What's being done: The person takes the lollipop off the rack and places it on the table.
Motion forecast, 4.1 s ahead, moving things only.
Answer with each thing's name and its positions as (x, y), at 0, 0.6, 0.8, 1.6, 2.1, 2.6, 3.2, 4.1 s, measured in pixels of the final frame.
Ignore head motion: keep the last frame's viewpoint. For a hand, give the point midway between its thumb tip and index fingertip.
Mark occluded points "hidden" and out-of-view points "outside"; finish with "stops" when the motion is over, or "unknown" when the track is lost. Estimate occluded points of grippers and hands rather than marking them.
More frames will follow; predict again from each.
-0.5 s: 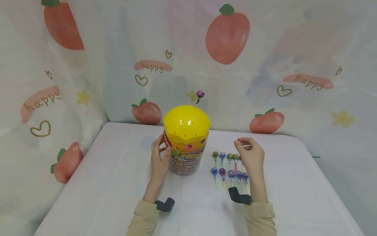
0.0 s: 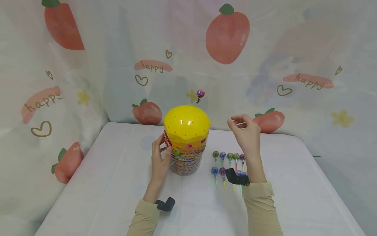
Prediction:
purple lollipop with green stick: (200, 95) (200, 95) (200, 95) (200, 94) (200, 93) (206, 90) (221, 100) (242, 138)
right hand: (237, 119) (227, 102) (219, 99) (206, 94) (206, 93) (212, 90) (225, 100) (247, 136)

